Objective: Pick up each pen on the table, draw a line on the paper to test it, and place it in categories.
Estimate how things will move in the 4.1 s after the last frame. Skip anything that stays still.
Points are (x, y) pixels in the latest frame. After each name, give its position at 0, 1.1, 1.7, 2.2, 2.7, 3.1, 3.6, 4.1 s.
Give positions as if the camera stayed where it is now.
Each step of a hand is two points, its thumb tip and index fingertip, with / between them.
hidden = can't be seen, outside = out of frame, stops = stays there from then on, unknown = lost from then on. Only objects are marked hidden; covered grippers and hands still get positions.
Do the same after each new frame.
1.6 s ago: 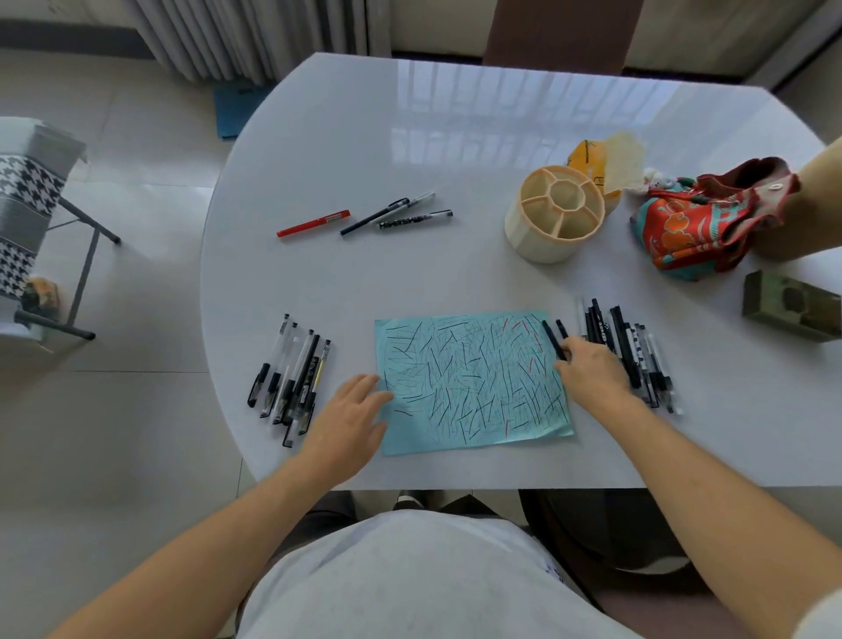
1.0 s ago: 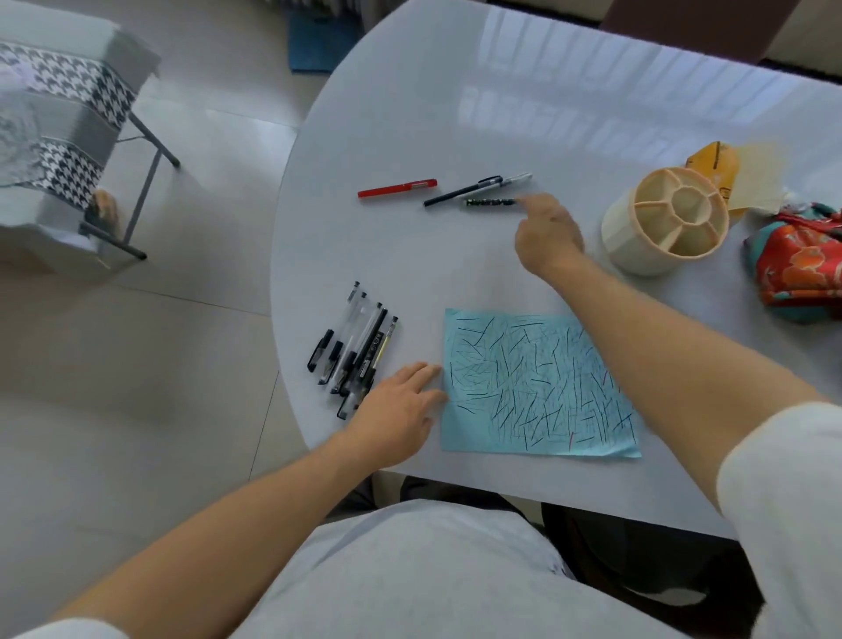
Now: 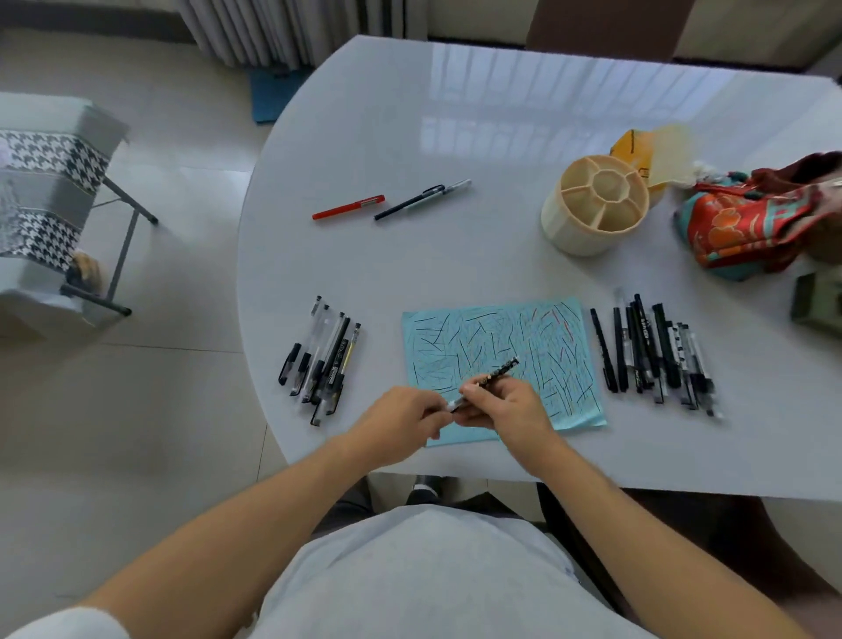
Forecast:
slim black pen: (604, 350) (604, 350) (604, 350) (604, 350) (604, 350) (613, 309) hidden hidden
black pen with white pattern: (484, 383) (496, 394) (494, 412) (489, 412) (592, 351) (591, 335) hidden hidden
pale gray-green pen: (441, 194) (441, 194) (441, 194) (441, 194) (441, 194) (441, 194) (436, 192) (451, 230)
left hand: (448, 415)/(442, 428) (430, 449)/(423, 451) (442, 438)/(432, 442) (448, 432)/(436, 445) (416, 423)/(422, 398) (402, 426)/(415, 395) (398, 427)/(418, 394) (396, 415)/(411, 396)
right hand: (466, 390)/(461, 399) (478, 398)/(472, 407) (477, 413)/(474, 417) (471, 413)/(469, 416) (580, 350)/(588, 338) (598, 348)/(601, 329) (458, 203)/(446, 181) (458, 250)/(459, 246)

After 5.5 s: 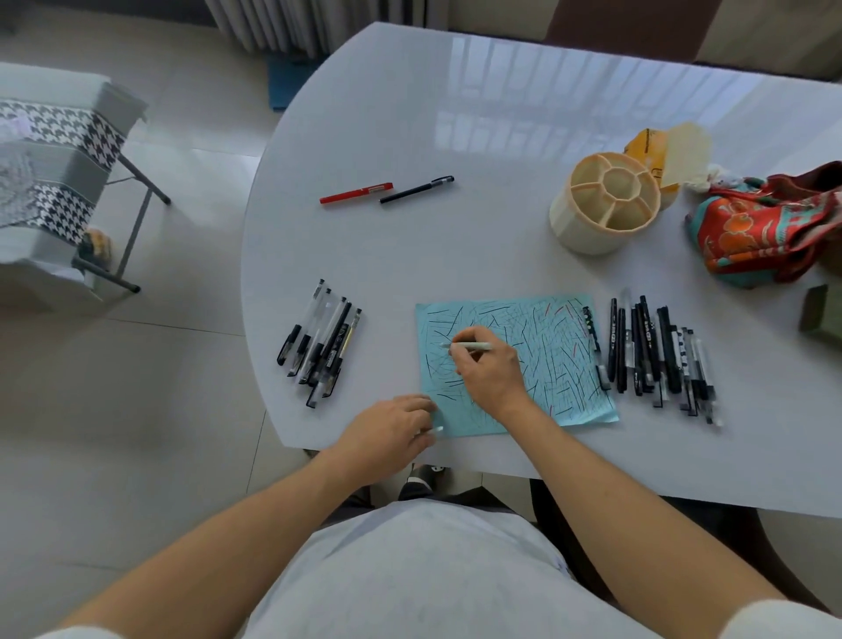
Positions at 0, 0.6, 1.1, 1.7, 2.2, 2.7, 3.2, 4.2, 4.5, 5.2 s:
black pen with white pattern: (596, 348) (596, 348) (596, 348) (604, 326) (610, 309) hidden hidden (610, 332) stops
pale gray-green pen: (472, 345) (505, 367) (493, 387) (571, 349) (595, 332) hidden hidden (596, 347) stops
black pen with clip cap: (417, 190) (417, 190) (417, 190) (417, 190) (417, 190) (418, 189) (430, 232) (470, 375) (514, 352) (446, 369)
left hand: (436, 433)/(425, 430) (439, 411)/(433, 410) (454, 412)/(442, 417) (432, 419)/(439, 382) (391, 413)/(409, 384) (389, 401)/(409, 368) (378, 404)/(397, 368) (424, 393)/(412, 403) (386, 412)/(382, 416) (410, 422)/(407, 419)
right hand: (453, 347)/(454, 350) (487, 370)/(488, 372) (480, 388)/(479, 393) (568, 338)/(569, 342) (591, 330)/(595, 326) (443, 209)/(428, 184) (442, 235)/(435, 228) (459, 372)/(454, 386) (498, 353)/(494, 354) (436, 371)/(429, 376)

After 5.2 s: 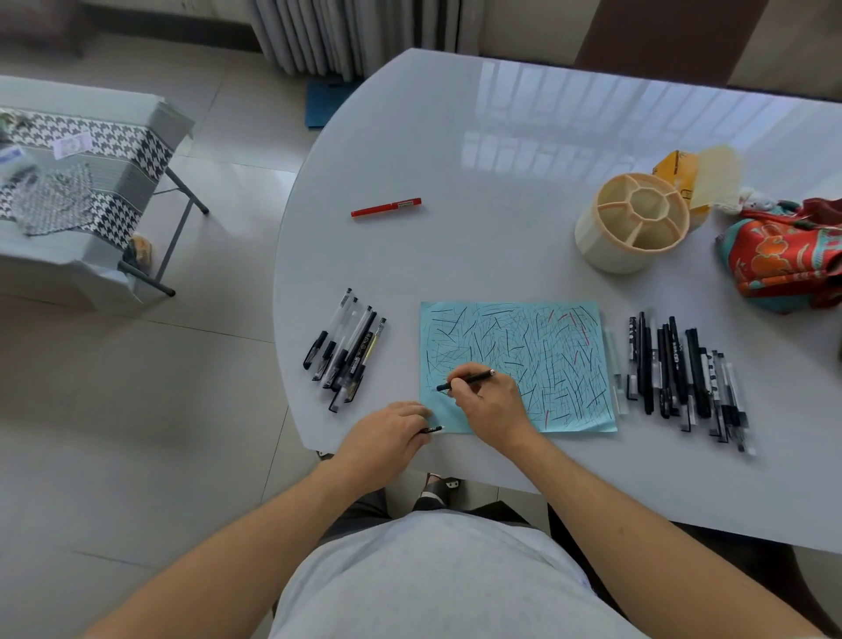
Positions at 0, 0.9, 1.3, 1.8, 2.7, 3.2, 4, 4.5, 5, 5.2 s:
black pen with clip cap: (467, 381) (504, 395) (518, 379) (612, 354) (615, 361) stops
red pen: (385, 207) (385, 207) (385, 207) (385, 207) (382, 225) (479, 337) (491, 385) (508, 383) (507, 400) (503, 401)
left hand: (430, 431)/(426, 428) (456, 412)/(446, 422) (484, 408)/(472, 419) (424, 402)/(434, 379) (400, 391)/(419, 378) (434, 372)/(442, 355) (438, 432)/(431, 427) (437, 429)/(431, 427) (452, 415)/(448, 414) (459, 414)/(454, 417)
right hand: (457, 382)/(450, 386) (492, 390)/(488, 398) (510, 374)/(501, 386) (616, 368)/(619, 360) (398, 225)/(389, 217) (478, 331)/(475, 337) (483, 384)/(480, 381) (499, 380)/(495, 384) (510, 394)/(507, 397) (500, 395)/(496, 398)

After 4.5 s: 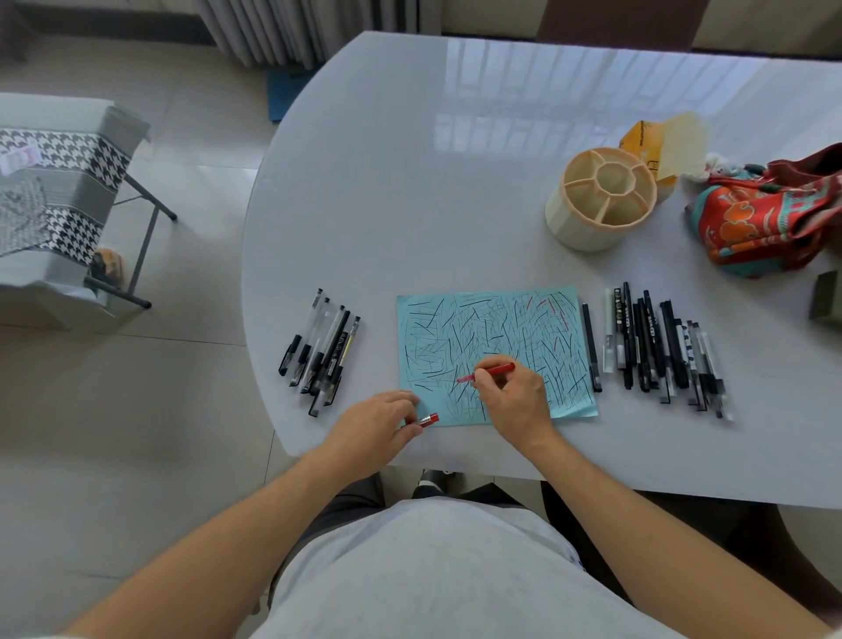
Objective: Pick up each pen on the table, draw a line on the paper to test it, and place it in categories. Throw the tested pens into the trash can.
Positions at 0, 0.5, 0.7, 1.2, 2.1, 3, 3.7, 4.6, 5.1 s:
red pen: (485, 373) (486, 390) (483, 392) (529, 357) (594, 348) (594, 348) hidden hidden hidden
bunch of black and clear pens: (321, 349) (321, 349) (321, 349) (321, 349) (329, 339) (324, 377) (110, 638) outside outside
left hand: (419, 424)/(413, 423) (432, 410)/(429, 409) (439, 408)/(435, 411) (466, 390)/(467, 378) (342, 373)/(303, 335) (318, 395)/(309, 392) outside outside outside
right hand: (477, 370)/(473, 374) (488, 383)/(486, 386) (478, 386)/(475, 389) (531, 344)/(523, 354) (536, 383)/(537, 366) (488, 438)/(480, 423) (252, 484)/(245, 490) (80, 426)/(79, 433) outside

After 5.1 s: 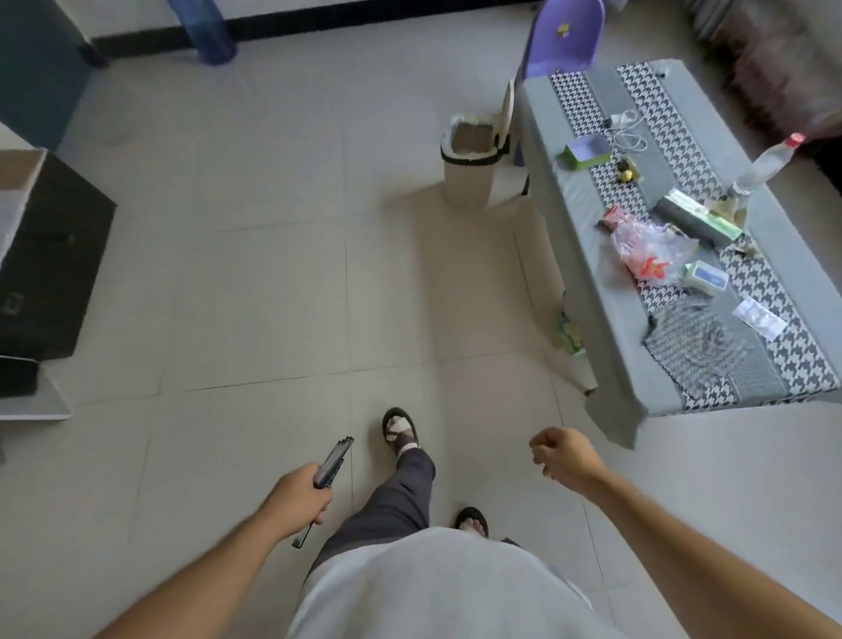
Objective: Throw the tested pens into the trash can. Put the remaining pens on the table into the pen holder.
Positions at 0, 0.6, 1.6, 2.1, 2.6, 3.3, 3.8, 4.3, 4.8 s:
bunch of black and clear pens: (326, 474) (331, 278) (396, 148) (442, 111) (470, 144) (476, 155) (476, 155) (476, 155) hidden
left hand: (320, 496)/(321, 494) (320, 271)/(322, 270) (396, 108)/(396, 107) (439, 60)/(437, 62) (465, 100)/(467, 103) (450, 76)/(453, 82) (435, 59)/(435, 66) (458, 66)/(456, 75) (469, 170)/(469, 179)
right hand: (545, 453)/(534, 453) (534, 304)/(526, 304) (520, 117)/(515, 117) (515, 85)/(513, 79) (528, 109)/(525, 104) (529, 81)/(524, 82) (505, 110)/(502, 108) (411, 194)/(407, 189) (321, 263)/(319, 255)

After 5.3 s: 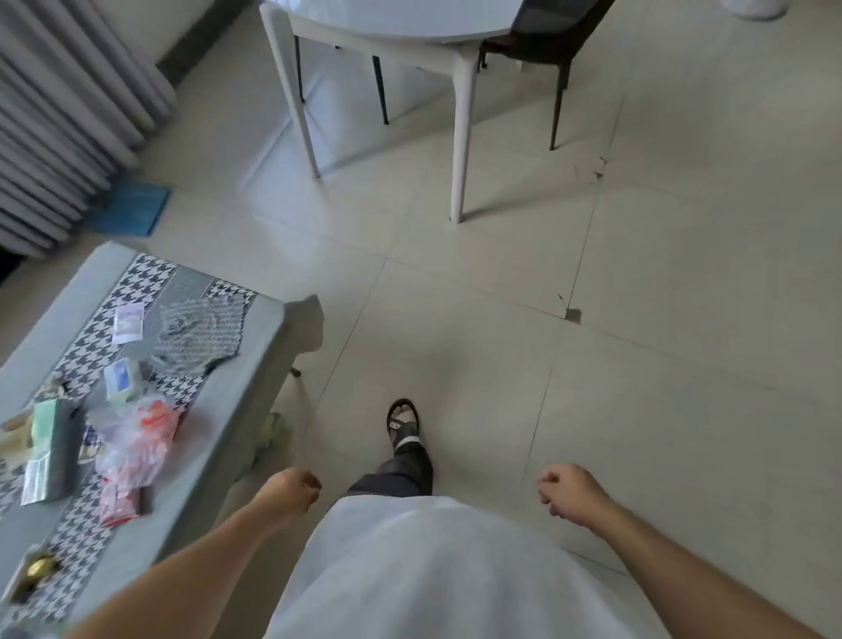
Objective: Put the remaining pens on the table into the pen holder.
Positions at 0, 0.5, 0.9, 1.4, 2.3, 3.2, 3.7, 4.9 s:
left hand: (312, 494)/(318, 491) (390, 268)/(396, 271) (472, 218)/(478, 220) (486, 167)/(490, 170) (561, 16)/(566, 19) outside outside outside
right hand: (548, 492)/(547, 498) (604, 352)/(600, 357) (679, 289)/(678, 286) (669, 160)/(668, 157) (655, 14)/(657, 11) outside outside outside

